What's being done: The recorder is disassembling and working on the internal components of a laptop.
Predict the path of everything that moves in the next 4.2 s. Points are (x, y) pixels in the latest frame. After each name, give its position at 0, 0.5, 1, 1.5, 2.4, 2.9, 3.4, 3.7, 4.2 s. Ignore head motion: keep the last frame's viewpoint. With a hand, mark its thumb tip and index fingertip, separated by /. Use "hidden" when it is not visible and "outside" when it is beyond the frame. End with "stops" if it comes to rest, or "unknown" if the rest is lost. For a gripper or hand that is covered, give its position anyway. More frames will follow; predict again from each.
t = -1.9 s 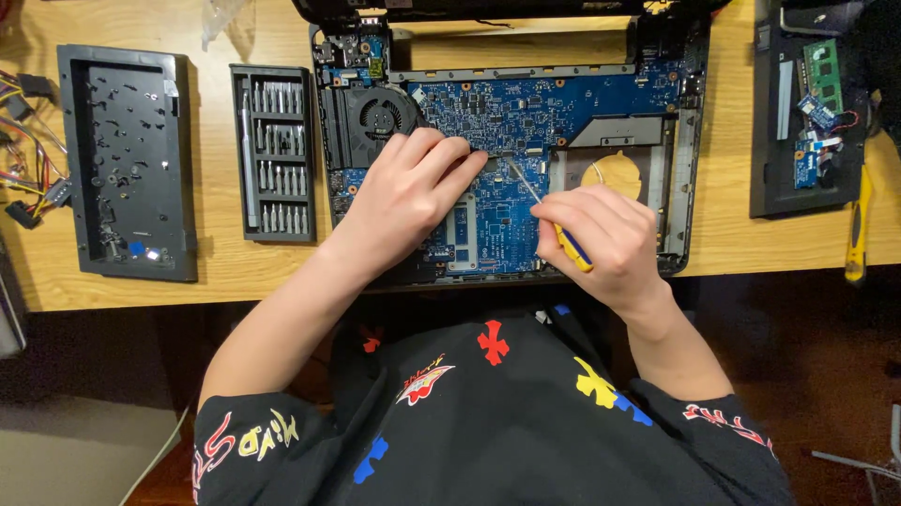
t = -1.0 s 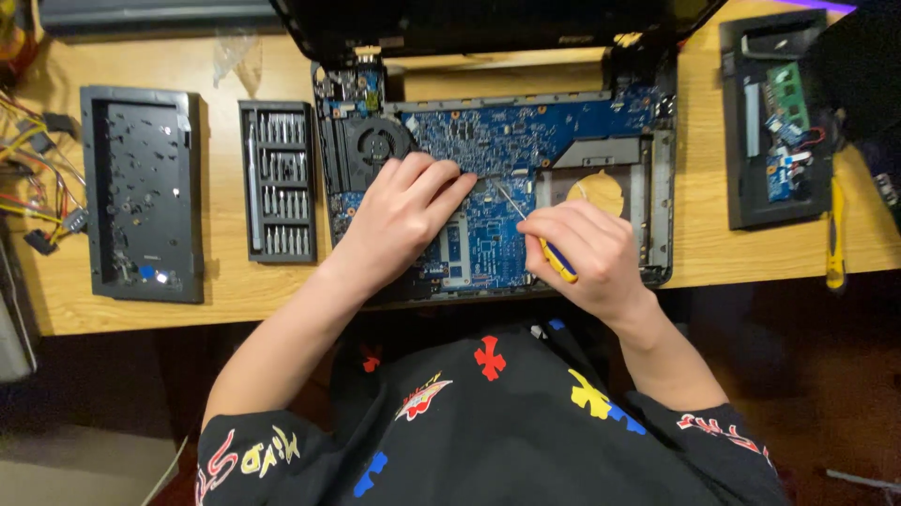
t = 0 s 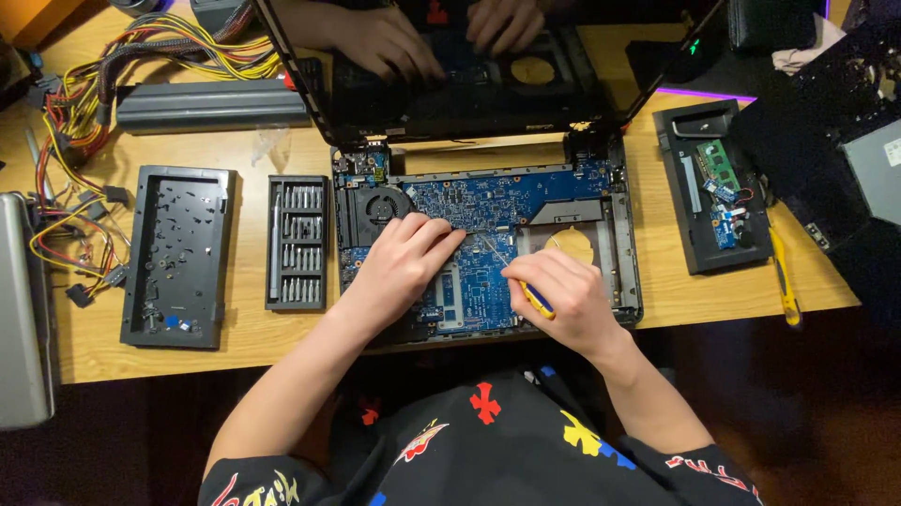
yellow and blue screwdriver: (522, 284) (527, 281) (596, 173) (540, 157) (534, 174) (530, 181) (530, 185) (531, 188) (528, 193)
thin red screwdriver: (469, 232) (455, 237) (440, 243) stops
right hand: (513, 282)/(513, 273) (511, 280)/(510, 269) (587, 178)/(580, 159) (541, 123)/(516, 157) (520, 185)/(516, 193) (519, 191)/(515, 197) (518, 198)/(513, 203) (516, 201)/(514, 205) (516, 207)/(513, 208)

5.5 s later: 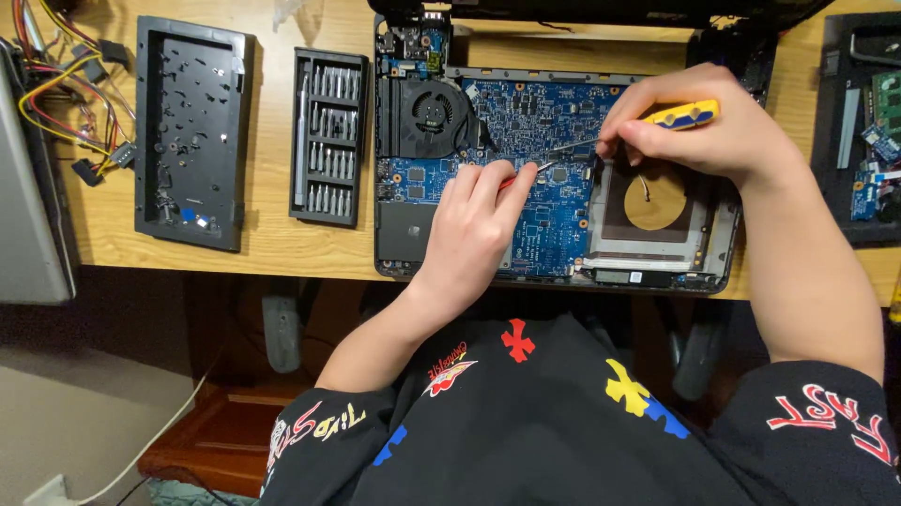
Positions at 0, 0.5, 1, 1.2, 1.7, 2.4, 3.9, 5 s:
yellow and blue screwdriver: (646, 124) (654, 123) (651, 126) (649, 129) (658, 126) (652, 131) (647, 131) (628, 206)
right hand: (625, 133)/(619, 139) (632, 133)/(624, 138) (630, 134)/(621, 139) (626, 140)/(622, 145) (632, 135)/(623, 141) (631, 139)/(621, 143) (624, 142)/(617, 147) (599, 208)/(606, 184)

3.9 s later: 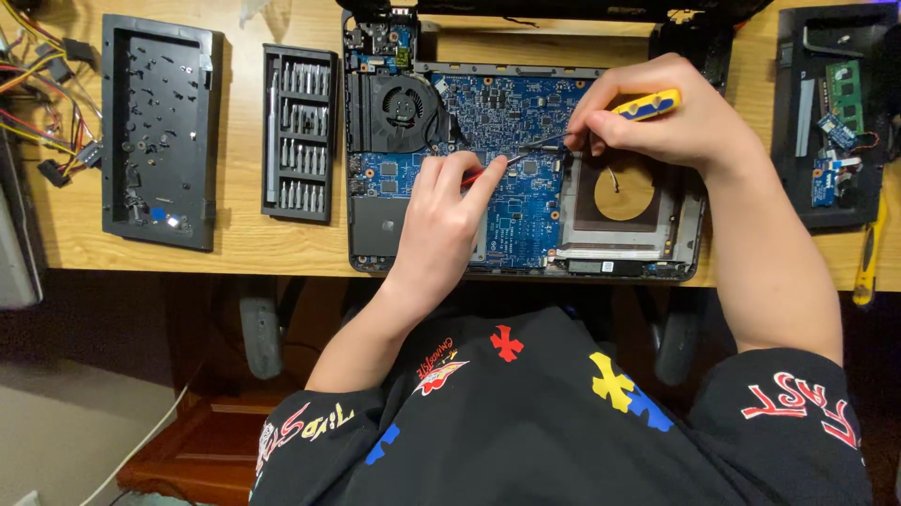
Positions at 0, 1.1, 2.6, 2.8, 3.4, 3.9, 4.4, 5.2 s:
yellow and blue screwdriver: (614, 115) (598, 188) (580, 222) (600, 219) (576, 206) stops
thin red screwdriver: (476, 177) (488, 159) (500, 164) (505, 146) (500, 139) (496, 132) stops
left hand: (469, 203)/(498, 157) (471, 187)/(489, 145) (486, 173)/(495, 156) (482, 159)/(496, 135) (473, 158)/(493, 127) (477, 148)/(488, 123) stops
right hand: (592, 127)/(586, 133) (571, 191)/(575, 167) (543, 230)/(541, 213) (575, 212)/(572, 181) (565, 200)/(576, 181) (567, 195)/(574, 177) (562, 201)/(566, 183) (564, 206)/(566, 187)

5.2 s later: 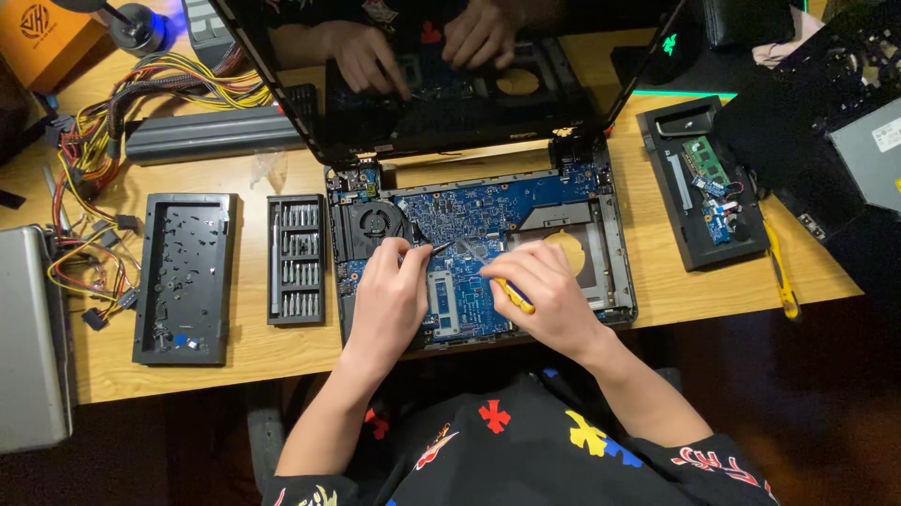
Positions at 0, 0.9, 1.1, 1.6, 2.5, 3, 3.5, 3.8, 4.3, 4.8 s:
yellow and blue screwdriver: (501, 282) (641, 223) (632, 240) (607, 232) stops
thin red screwdriver: (432, 250) hidden hidden (509, 324) (632, 186) (624, 180) (613, 182) stops
silver precision screwdriver: (276, 266) (276, 266) (276, 266) (276, 266) (276, 266) (276, 266) (266, 251) (260, 242) (250, 227) (438, 341)
left hand: (422, 264)/(425, 248) (457, 278)/(455, 266) (499, 310)/(497, 292) (499, 352)/(495, 336) (414, 320)/(408, 285) (424, 320)/(420, 295) (258, 258)/(249, 243) (261, 231)/(250, 219) (250, 223)/(239, 221) (395, 380)/(380, 373)
right hand: (494, 289)/(488, 274) (629, 229)/(633, 214) (619, 239)/(624, 221) (524, 322)/(522, 309) (635, 199)/(639, 210) (620, 201)/(625, 206) (650, 213)/(646, 209) (639, 216)/(632, 211) (631, 218)/(622, 215) (490, 335)/(470, 319)

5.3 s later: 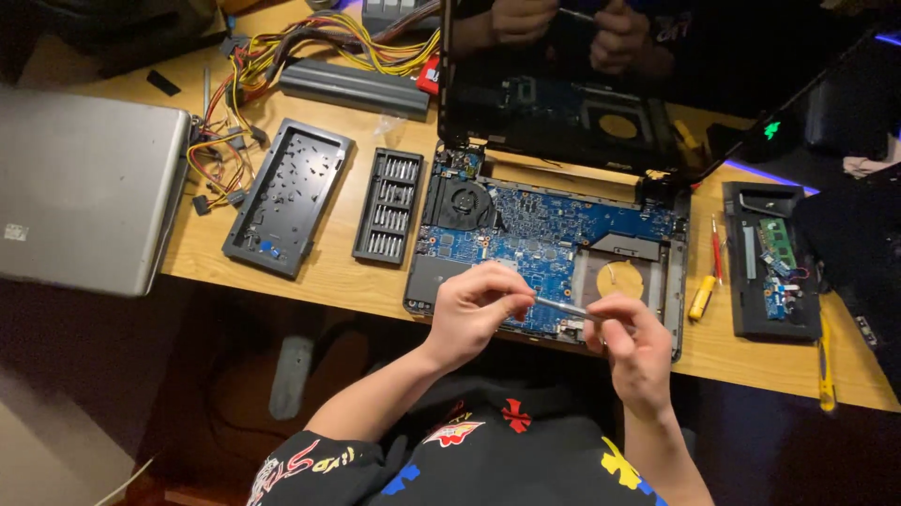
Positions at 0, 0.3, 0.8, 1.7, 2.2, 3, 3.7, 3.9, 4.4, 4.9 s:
silver precision screwdriver: (560, 306) (576, 311) (583, 299) (533, 281) (517, 285) (495, 270) (489, 275) (499, 276) (556, 296) (652, 289)
left hand: (526, 300)/(529, 296) (538, 310)/(537, 301) (439, 270)/(440, 268) (477, 313)/(487, 285) (481, 315)/(490, 283) (482, 310)/(481, 267) (483, 315)/(481, 272) (486, 314)/(485, 279) (500, 306)/(500, 298) (332, 214)/(314, 215)
right hand: (608, 322)/(594, 311) (614, 307)/(597, 300) (596, 287)/(598, 282) (526, 280)/(531, 272) (507, 293)/(517, 282) (489, 294)/(512, 268) (507, 303)/(499, 283) (501, 289)/(528, 274) (558, 318)/(555, 301) (663, 294)/(664, 291)

